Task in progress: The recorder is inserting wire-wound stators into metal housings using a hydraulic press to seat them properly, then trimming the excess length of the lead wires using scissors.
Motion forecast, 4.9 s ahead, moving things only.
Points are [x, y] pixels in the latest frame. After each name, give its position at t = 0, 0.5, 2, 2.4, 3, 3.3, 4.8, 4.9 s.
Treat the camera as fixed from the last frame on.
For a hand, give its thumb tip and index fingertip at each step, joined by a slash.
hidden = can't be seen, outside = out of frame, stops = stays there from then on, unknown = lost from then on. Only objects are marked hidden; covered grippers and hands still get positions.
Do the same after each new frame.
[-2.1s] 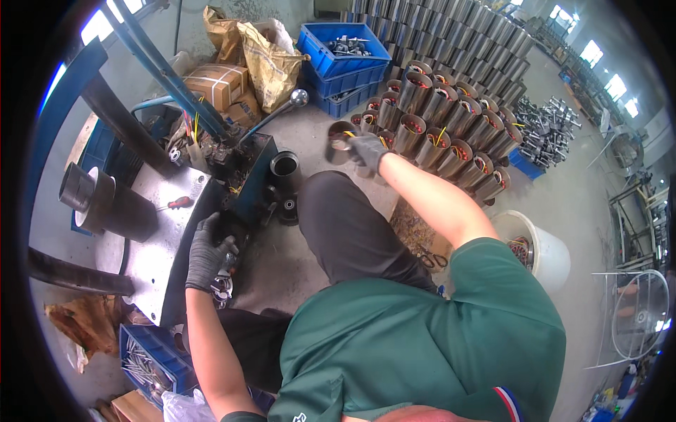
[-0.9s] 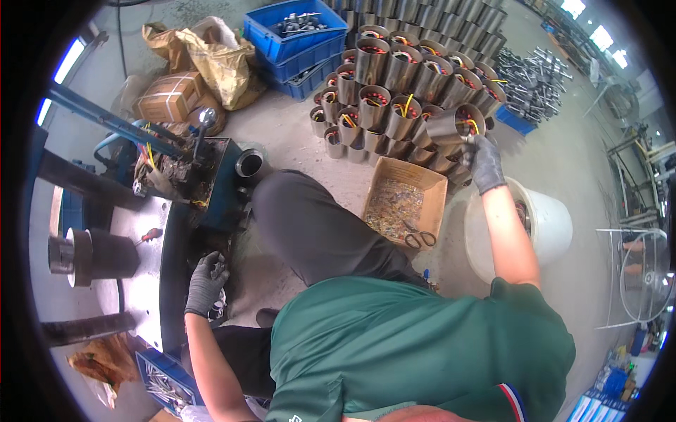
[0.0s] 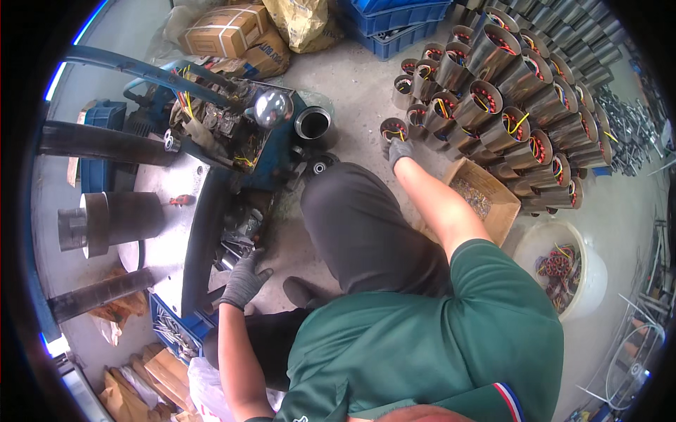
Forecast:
steel housing with wired stator inside: [393, 134] [398, 109] [403, 112] stops
wire-wound stator with colored leads: hidden hidden hidden hidden hidden [549, 260] [485, 210] [479, 203]
left hand: [268, 272]/[260, 250] [273, 270]/[264, 249] [229, 309]/[225, 303] [186, 263]/[170, 240] [282, 217]/[282, 208] [267, 238]/[266, 230] [486, 195]/[479, 185] [487, 194]/[485, 187]
right hand: [391, 139]/[395, 136] [398, 114]/[397, 116] [565, 194]/[565, 193] [601, 280]/[601, 275] [520, 259]/[523, 253] [545, 254]/[545, 255] [491, 219]/[489, 193] [490, 213]/[489, 192]

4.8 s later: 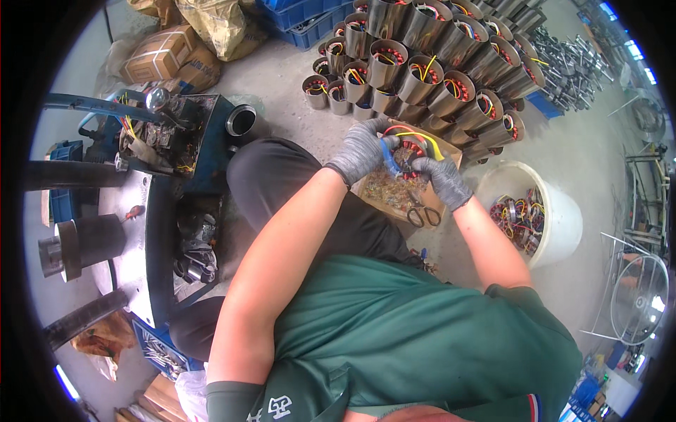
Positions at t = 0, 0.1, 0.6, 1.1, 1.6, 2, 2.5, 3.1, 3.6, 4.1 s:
wire-wound stator with colored leads: [407, 157] [400, 154] [377, 141] [373, 132] [379, 139] [376, 137] [359, 134] [365, 137] [367, 141] [370, 148]
black-handled scissors: [420, 211] [420, 211] [416, 208] [429, 185] [426, 170] [427, 184] [421, 179] [432, 183] [420, 172] [442, 185]
left hand: [401, 142]/[394, 135] [401, 141]/[399, 135] [395, 147]/[395, 143] [393, 130]/[390, 133] [398, 144]/[395, 146] [395, 143]/[393, 144] [379, 130]/[375, 135] [384, 139]/[376, 145] [385, 146]/[375, 148] [383, 153]/[374, 154]
right hand: [415, 165]/[409, 141] [416, 161]/[412, 143] [413, 217]/[418, 204] [424, 192]/[414, 184] [421, 162]/[402, 156] [414, 183]/[411, 180] [410, 182]/[407, 172] [420, 184]/[419, 176] [410, 170]/[407, 175] [429, 184]/[428, 182]

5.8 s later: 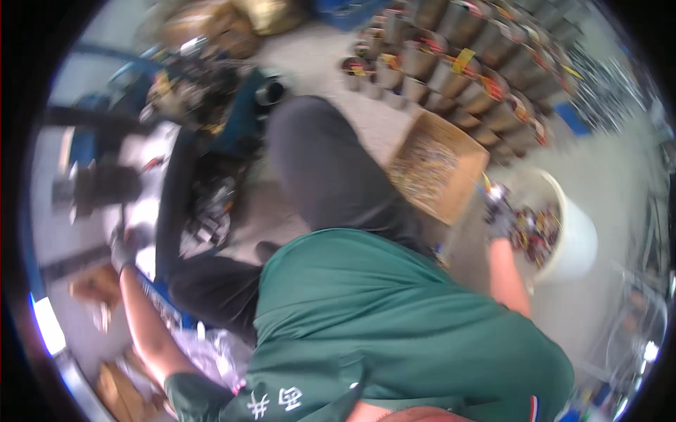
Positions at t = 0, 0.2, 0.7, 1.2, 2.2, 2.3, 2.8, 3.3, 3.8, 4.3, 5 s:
black-handled scissors: [492, 205] [491, 177] [472, 151] [472, 143] [450, 175] [451, 176] [446, 175] [457, 180] [460, 173] [456, 171] [442, 169]
wire-wound stator with colored leads: [496, 195] [480, 166] [455, 143] [443, 136] [408, 115] [408, 116] [414, 120] [412, 119] [419, 126] [402, 118] [404, 117]
left hand: [126, 239]/[115, 225] [116, 239]/[108, 217] [385, 144]/[383, 128] [429, 125]/[433, 138] [417, 130]/[399, 113] [417, 130]/[399, 113] [423, 135]/[405, 116] [420, 136]/[405, 113] [421, 143]/[411, 119] [420, 129]/[391, 107] [414, 131]/[390, 105]
right hand: [497, 195]/[492, 193] [485, 168]/[474, 164] [460, 142]/[445, 134] [469, 137]/[466, 122] [434, 175]/[439, 154] [434, 175]/[438, 154] [437, 173]/[431, 174] [450, 185]/[440, 175] [451, 174]/[437, 169] [442, 173]/[442, 163] [441, 162]/[429, 169]

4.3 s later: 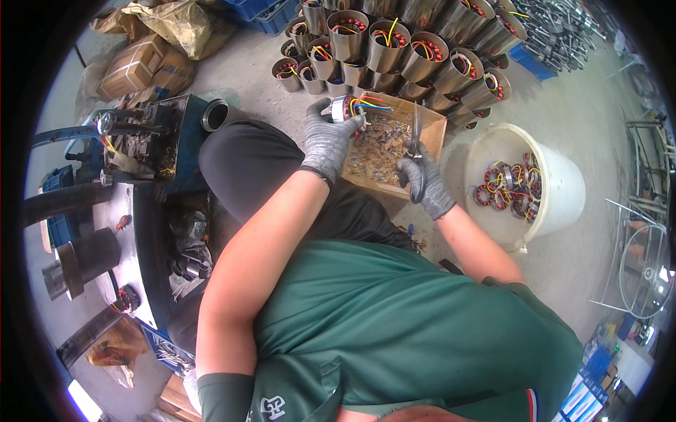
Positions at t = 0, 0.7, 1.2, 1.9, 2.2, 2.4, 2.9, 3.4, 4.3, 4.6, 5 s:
black-handled scissors: [414, 151] [398, 153] [396, 138] [407, 182] [404, 180] [405, 184] hidden hidden hidden hidden hidden
wire-wound stator with colored leads: [343, 111] [346, 109] [357, 112] [347, 105] [325, 101] [235, 135] [142, 252] [145, 243] [145, 229] [136, 243] [49, 286]
left hand: [363, 118]/[331, 102] [359, 121]/[330, 100] [367, 126]/[347, 100] [356, 115]/[330, 91] [323, 117]/[301, 76] [236, 165]/[211, 100] [147, 241]/[114, 227] [149, 249]/[139, 235] [154, 242]/[131, 226] [165, 241]/[131, 232] [62, 253]/[46, 269]
right hand: [401, 156]/[400, 145] [397, 145]/[387, 155] [387, 144]/[381, 142] [405, 184]/[408, 174] [410, 187]/[403, 169] [392, 166]/[396, 158] [134, 239]/[134, 226] [149, 247]/[141, 218] [140, 201]/[143, 214] [129, 202]/[129, 226] [162, 235]/[161, 232]

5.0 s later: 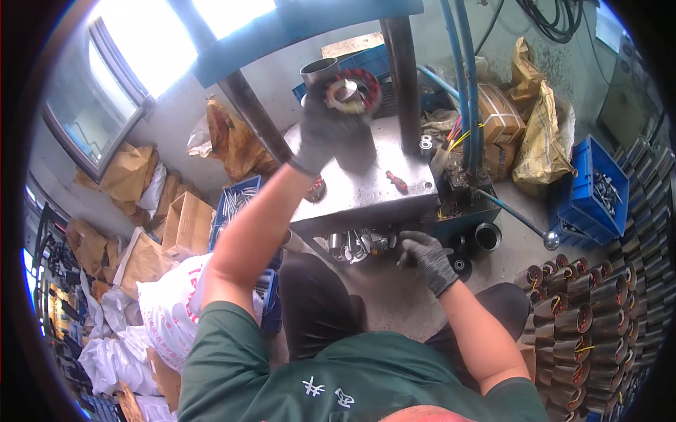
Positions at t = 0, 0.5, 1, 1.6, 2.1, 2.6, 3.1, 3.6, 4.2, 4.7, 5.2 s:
wire-wound stator with colored leads: [352, 95] [309, 59] stops
empty shiny steel housing: hidden hidden hidden [280, 290] [287, 294] [254, 262] [289, 205] [313, 203] [326, 182] [305, 59] [329, 24]
press lever with chrome ball knob: [518, 214] [518, 214] [518, 214] [518, 214] [518, 214] [518, 214] [518, 214] [512, 175] [503, 157] [503, 162] [512, 168]
left hand: [372, 110]/[349, 76] [320, 59]/[303, 56] [322, 67]/[309, 62] [254, 215]/[252, 210] [300, 299]/[293, 299] [241, 268]/[252, 259] [289, 195]/[316, 179] [299, 200]/[333, 186] [340, 206]/[345, 185] [327, 75]/[297, 47] [339, 56]/[308, 18]
right hand: [405, 240]/[401, 234] [381, 262]/[375, 250] [383, 267]/[379, 259] [423, 272]/[417, 259] [439, 254]/[433, 237] [414, 257]/[425, 231] [502, 255]/[515, 233] [554, 157]/[563, 141] [527, 120]/[563, 97] [521, 120]/[559, 103] [548, 120]/[577, 103]

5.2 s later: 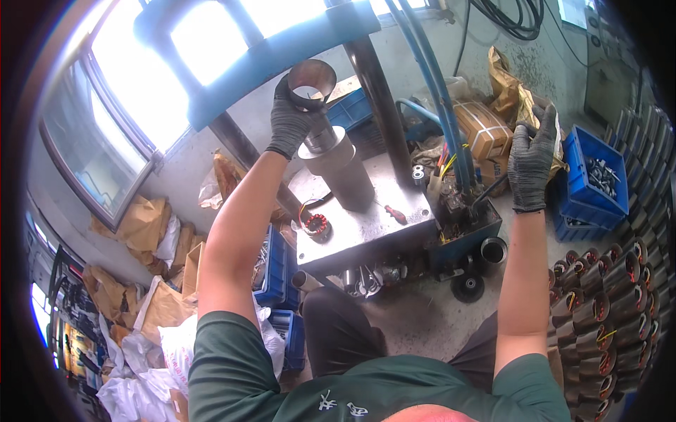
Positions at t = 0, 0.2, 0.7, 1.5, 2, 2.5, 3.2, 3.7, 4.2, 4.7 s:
empty shiny steel housing: [311, 85] [314, 84] [309, 81] [285, 90] [285, 89] [289, 91] [290, 97] [282, 102] stops
press lever with chrome ball knob: [499, 181] [500, 184] [495, 180] [494, 180] [500, 187] [503, 190] [495, 216] [492, 242] stops
left hand: [328, 107]/[297, 75] [331, 110]/[301, 76] [323, 102]/[293, 76] [293, 90]/[274, 87] [296, 85]/[282, 88] [304, 89]/[286, 89] [324, 111]/[297, 106] [329, 117]/[297, 111] stops
right hand: [522, 128]/[546, 102] [525, 126]/[528, 106] [499, 110]/[506, 105] [502, 112]/[504, 110] [508, 136]/[507, 133] [516, 146]/[508, 127] [508, 226]/[513, 216] [507, 292]/[518, 292] [509, 284]/[518, 286] [509, 287]/[516, 285]

